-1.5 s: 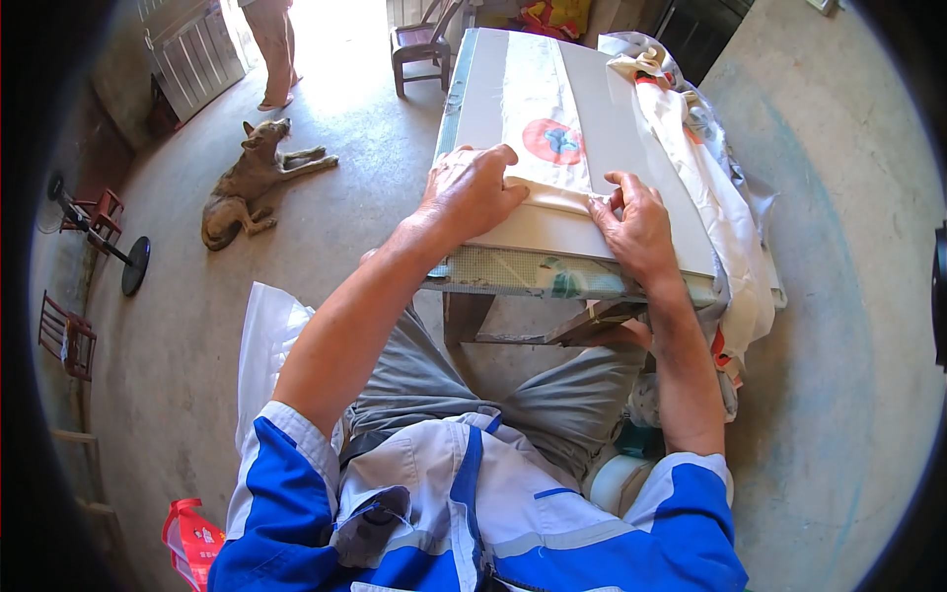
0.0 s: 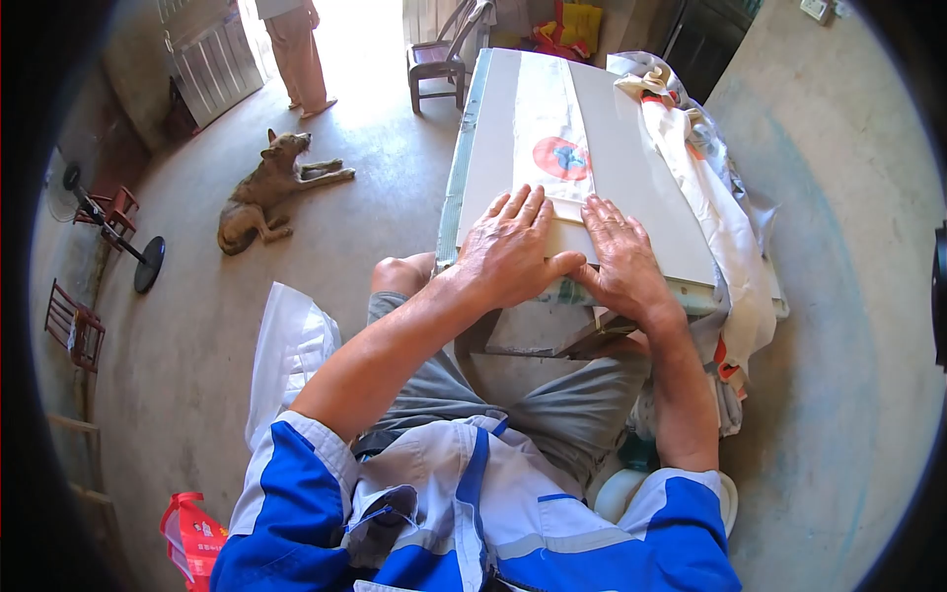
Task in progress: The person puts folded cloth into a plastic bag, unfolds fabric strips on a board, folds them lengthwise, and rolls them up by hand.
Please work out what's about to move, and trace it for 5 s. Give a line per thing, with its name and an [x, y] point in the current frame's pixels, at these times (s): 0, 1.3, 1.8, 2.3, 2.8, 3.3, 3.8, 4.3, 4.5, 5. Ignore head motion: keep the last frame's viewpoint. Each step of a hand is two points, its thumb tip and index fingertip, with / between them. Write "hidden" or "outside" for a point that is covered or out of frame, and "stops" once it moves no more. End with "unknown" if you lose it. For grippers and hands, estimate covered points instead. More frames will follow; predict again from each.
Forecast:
white fabric strip with orange fruit print: [552, 145] [549, 131] [557, 124] [558, 133] [556, 134] [555, 131] [559, 136] [555, 133] [554, 134] [556, 126]
left hand: [575, 254]/[542, 197] [576, 262]/[543, 196] [573, 263]/[541, 196] [573, 263]/[542, 199] [566, 246]/[545, 206] [542, 206]/[540, 201] [532, 204]/[530, 197] [529, 195]/[517, 175] [528, 196]/[515, 171] [527, 202]/[506, 172]
right hand: [564, 263]/[590, 205] [703, 302]/[729, 213] [709, 295]/[733, 238] [656, 230]/[672, 197] [594, 229]/[590, 210] [596, 218]/[598, 203] [602, 217]/[600, 201] [592, 204]/[599, 185] [590, 205]/[607, 186] [545, 229]/[558, 181]

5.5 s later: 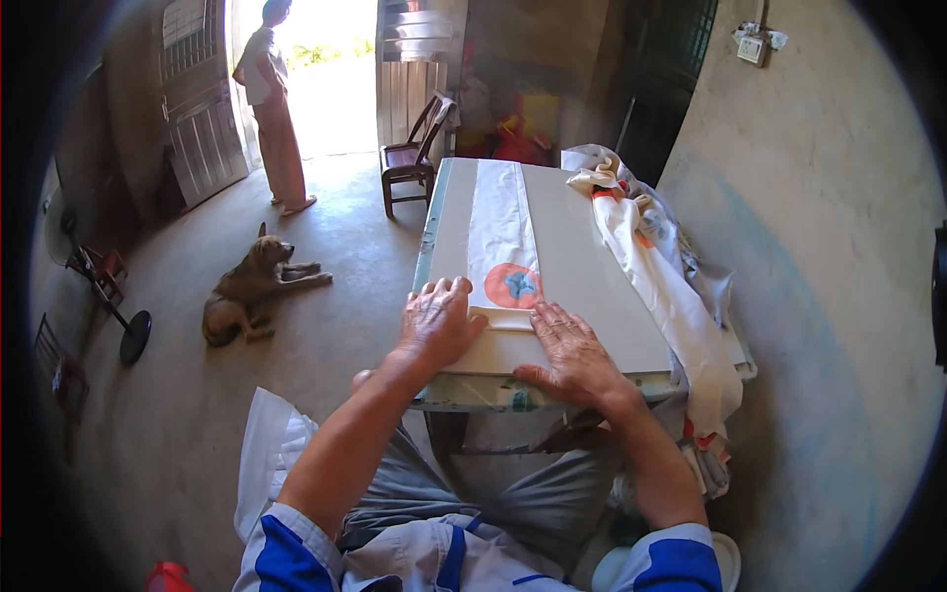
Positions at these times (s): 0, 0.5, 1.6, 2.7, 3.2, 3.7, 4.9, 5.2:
left hand: [478, 320]/[463, 287] [525, 357]/[516, 314] [490, 326]/[488, 317] [480, 323]/[468, 299] [478, 322]/[465, 299] [477, 324]/[466, 294] [501, 343]/[493, 325] [489, 342]/[491, 333]
right hand: [515, 371]/[538, 310] [515, 382]/[537, 310] [545, 321]/[547, 315] [537, 321]/[551, 299] [479, 376]/[489, 319] [514, 379]/[539, 317] [542, 332]/[540, 318] [543, 344]/[545, 332]

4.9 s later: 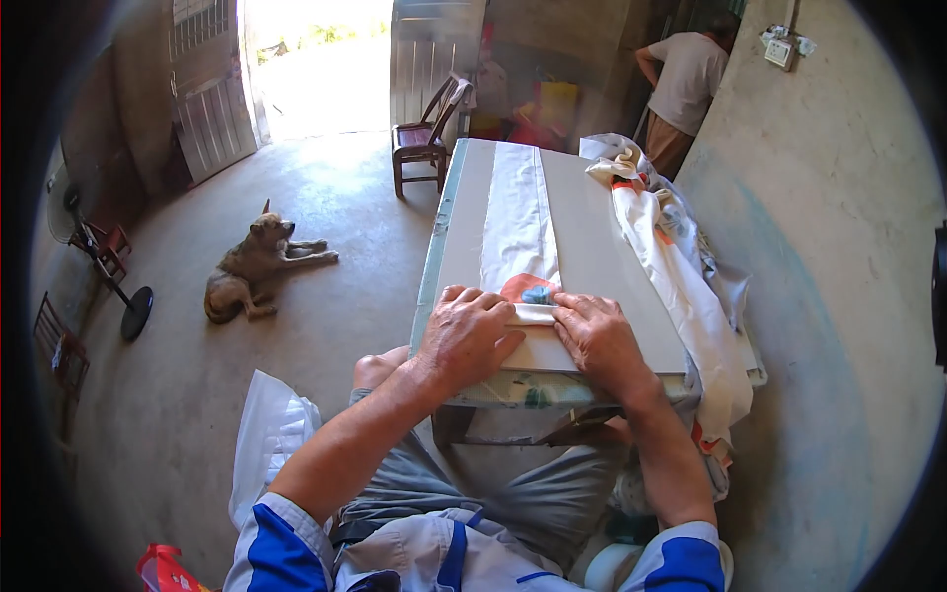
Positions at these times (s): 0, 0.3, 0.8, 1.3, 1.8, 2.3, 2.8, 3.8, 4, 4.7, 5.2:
left hand: [516, 335]/[508, 316] [504, 334]/[506, 324] [493, 323]/[489, 306] [489, 314]/[480, 289] [490, 314]/[477, 284] [487, 317]/[476, 285] [565, 364]/[545, 305] [509, 329]/[512, 314] [501, 322]/[507, 309] [491, 304]/[482, 283] [487, 304]/[472, 276]
right hand: [559, 326]/[558, 311] [560, 339]/[563, 327] [558, 323]/[562, 304] [556, 315]/[572, 291] [513, 345]/[527, 297] [522, 370]/[547, 309] [536, 362]/[545, 308] [556, 328]/[555, 311] [558, 329]/[556, 309] [556, 306]/[562, 286] [547, 307]/[559, 275]

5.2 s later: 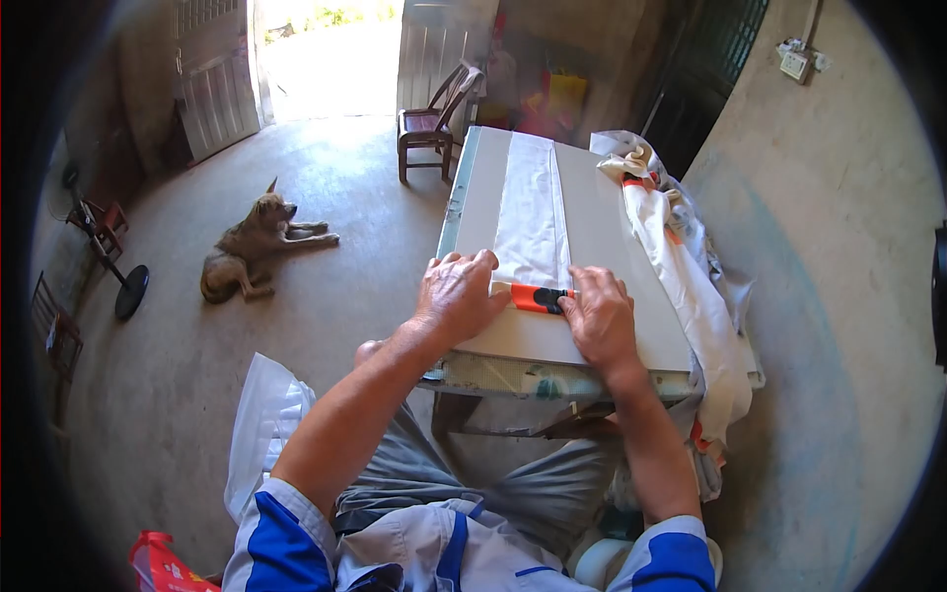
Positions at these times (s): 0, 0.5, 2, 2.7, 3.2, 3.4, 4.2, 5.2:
white fabric strip with orange fruit print: [533, 229] [537, 228] [538, 258] [537, 247] [535, 246] [535, 246] [538, 244] [536, 254]
left hand: [502, 294]/[487, 265] [503, 292]/[489, 267] [508, 365]/[526, 347] [503, 332]/[504, 308] [501, 327]/[490, 292] [498, 324]/[483, 285] [506, 323]/[493, 279] [515, 368]/[520, 342]
right hand: [561, 300]/[575, 269] [533, 342]/[553, 294] [567, 375]/[563, 351] [572, 341]/[576, 320] [565, 331]/[579, 307] [566, 330]/[578, 299] [519, 392]/[557, 322] [543, 401]/[559, 349]

